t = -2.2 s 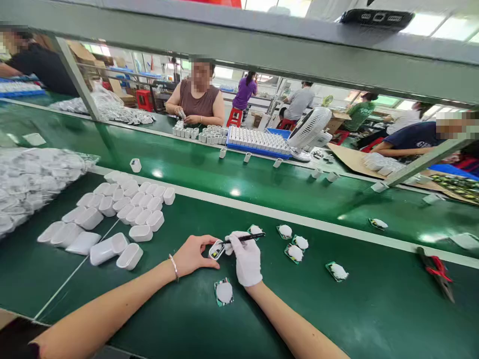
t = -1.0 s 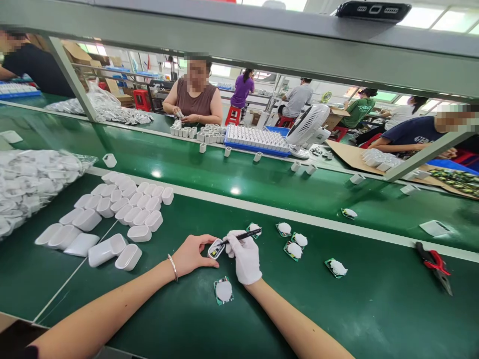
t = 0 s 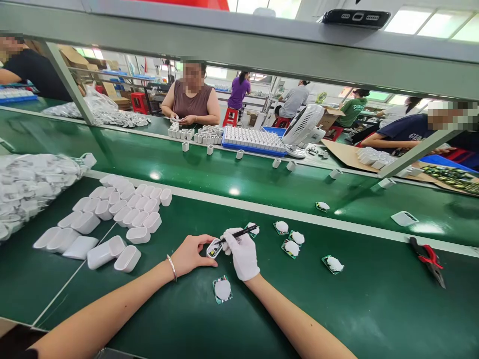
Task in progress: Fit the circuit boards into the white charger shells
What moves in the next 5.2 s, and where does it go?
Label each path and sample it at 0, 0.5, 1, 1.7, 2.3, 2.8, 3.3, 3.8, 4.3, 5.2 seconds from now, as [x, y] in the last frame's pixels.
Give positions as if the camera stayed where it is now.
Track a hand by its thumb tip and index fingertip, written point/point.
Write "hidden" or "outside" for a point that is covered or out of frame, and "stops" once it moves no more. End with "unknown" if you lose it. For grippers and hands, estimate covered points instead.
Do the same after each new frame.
white charger shell: [214, 248] [214, 250] [207, 256] [221, 188] stops
white charger shell: [152, 221] [152, 221] [152, 221] [207, 245] [210, 238] [212, 250] [213, 261] [215, 261] [219, 268] [216, 263]
black tweezers: [239, 233] [240, 232] [234, 237] [227, 243] stops
green circuit board with white pad: [323, 206] [323, 206] [323, 206] [269, 214] [235, 219] [232, 265] [221, 265] [226, 268] [232, 273] [237, 276]
left hand: [219, 263]/[219, 243] [218, 264]/[220, 244] [176, 227]/[185, 219] [201, 247]/[220, 240] [209, 250]/[215, 224] [217, 262]/[221, 236] [222, 269]/[225, 246] [220, 261]/[226, 246] [228, 281]/[230, 253] [221, 262]/[227, 246]
right hand: [225, 231]/[226, 233] [228, 226]/[227, 229] [219, 254]/[213, 239] [257, 185]/[263, 182] [244, 221]/[245, 212] [240, 267]/[236, 249] [234, 267]/[224, 260] unknown

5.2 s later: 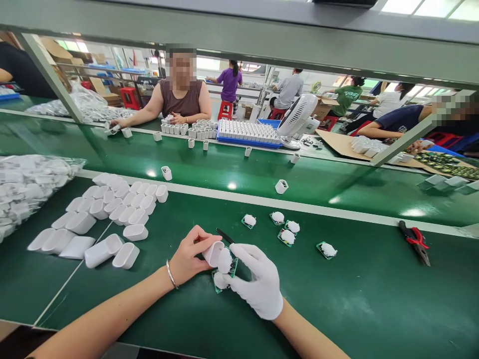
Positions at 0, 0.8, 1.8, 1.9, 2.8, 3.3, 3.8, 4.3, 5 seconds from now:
black tweezers: [225, 236] [225, 236] [225, 236] [225, 236] [247, 233] [244, 232] [243, 233] [250, 232] [251, 236]
green circuit board with white pad: [226, 262] [221, 254] [222, 261] [220, 258] [219, 248] stops
left hand: [218, 254]/[223, 237] [217, 254]/[225, 238] [228, 271]/[230, 246] [227, 272]/[230, 244] [218, 260]/[226, 245] [219, 261]/[226, 244] [219, 261]/[225, 245] [219, 259]/[226, 245] [221, 259]/[222, 244]
right hand: [228, 268]/[228, 248] [227, 261]/[225, 243] [221, 257]/[215, 252] [230, 247]/[223, 247] [242, 226]/[243, 229] [232, 229]/[233, 234] [233, 228]/[233, 232] [237, 227]/[238, 232] [247, 231]/[244, 232]

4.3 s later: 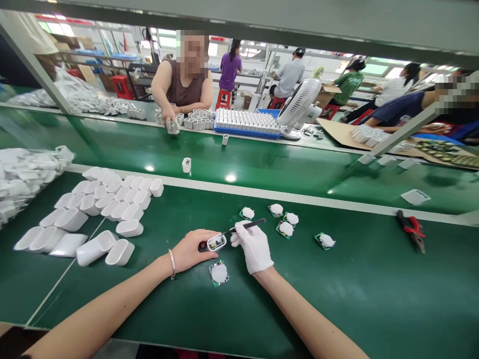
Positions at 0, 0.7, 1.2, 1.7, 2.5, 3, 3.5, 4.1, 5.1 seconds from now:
white charger shell: [216, 242] [215, 243] [217, 242] [216, 242] [216, 243] [216, 243] [216, 243] [216, 243] [195, 225]
black tweezers: [246, 226] [249, 231] [248, 232] [242, 232] [237, 232] [245, 233] [246, 234] [252, 231] [236, 264]
green circuit board with white pad: [217, 241] [216, 243] [217, 242] [216, 242] [216, 242] [217, 244] [217, 243] [216, 243] [257, 251]
left hand: [215, 254]/[223, 239] [217, 253]/[219, 238] [218, 255]/[223, 239] [218, 256]/[223, 239] [216, 254]/[222, 239] [217, 255]/[223, 240] [218, 255]/[223, 240] [217, 255]/[222, 243] [200, 232]/[200, 218]
right hand: [234, 221]/[235, 226] [243, 226]/[240, 226] [235, 227]/[238, 226] [229, 229]/[232, 228] [225, 230]/[230, 229] [233, 227]/[237, 226] [234, 229]/[237, 229] [244, 224]/[244, 227] [264, 253]/[267, 257]

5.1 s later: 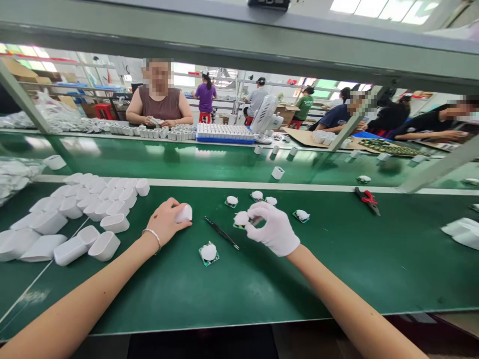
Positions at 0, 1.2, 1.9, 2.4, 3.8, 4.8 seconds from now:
white charger shell: [184, 213] [184, 216] [184, 216] [205, 230] [205, 236] [199, 223]
green circuit board with white pad: [241, 219] [266, 241] [268, 240] [252, 236] [212, 237] hidden
left hand: [189, 219]/[189, 207] [192, 219]/[190, 203] [192, 218]/[185, 204] [210, 239]/[211, 216] [210, 250]/[215, 222] [205, 229]/[200, 214]
right hand: [248, 221]/[251, 224] [263, 232]/[256, 231] [272, 232]/[266, 223] [255, 245]/[258, 226] [217, 237]/[212, 232] [350, 241]/[356, 238]

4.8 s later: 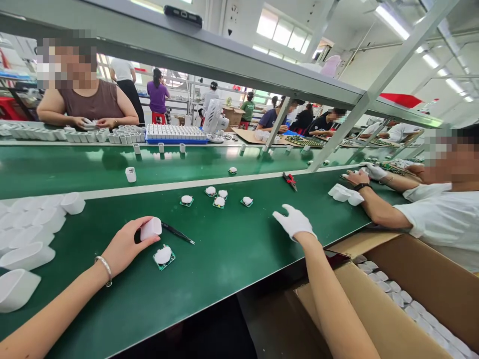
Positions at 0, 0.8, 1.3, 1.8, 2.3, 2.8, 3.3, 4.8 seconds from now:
green circuit board with white pad: [233, 171] [233, 171] [233, 171] [233, 171] [200, 216] [210, 217] [210, 217] [190, 215]
right hand: [277, 214]/[282, 211] [226, 173]/[229, 171] [194, 179]/[198, 179] [181, 194]/[181, 198] [206, 209]/[200, 213] [210, 201]/[207, 198] [214, 196]/[210, 188] [191, 218]/[191, 208]

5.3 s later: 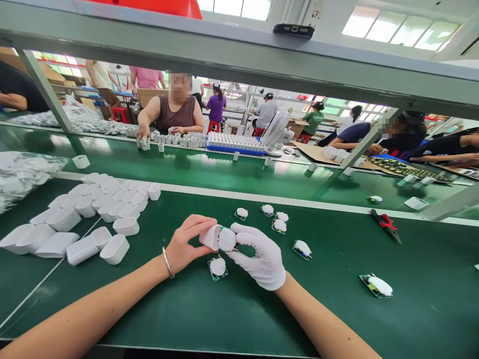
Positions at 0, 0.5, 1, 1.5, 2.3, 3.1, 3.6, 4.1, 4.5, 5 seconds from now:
white charger shell: [210, 237] [212, 239] [214, 243] [211, 234] [211, 236] [212, 238] [217, 244] [219, 244] [220, 248] [208, 235]
green circuit board with white pad: [227, 239] [222, 241] [224, 243] [239, 232] [242, 235] [222, 240] [222, 245] [224, 244] [233, 253] [410, 298]
left hand: [216, 244]/[217, 223] [218, 246]/[221, 226] [218, 249]/[222, 229] [216, 242]/[216, 221] [217, 246]/[216, 224] [217, 245]/[221, 225] [220, 253]/[226, 227] [221, 254]/[228, 228] [220, 257]/[228, 237] [215, 243]/[213, 225]
right hand: [229, 249]/[231, 238] [226, 252]/[222, 243] [228, 246]/[225, 222] [237, 236]/[243, 222] [251, 240]/[237, 221] [224, 245]/[219, 247] [222, 242]/[212, 234] [225, 246]/[222, 237] [231, 250]/[228, 250] [422, 302]/[418, 309]

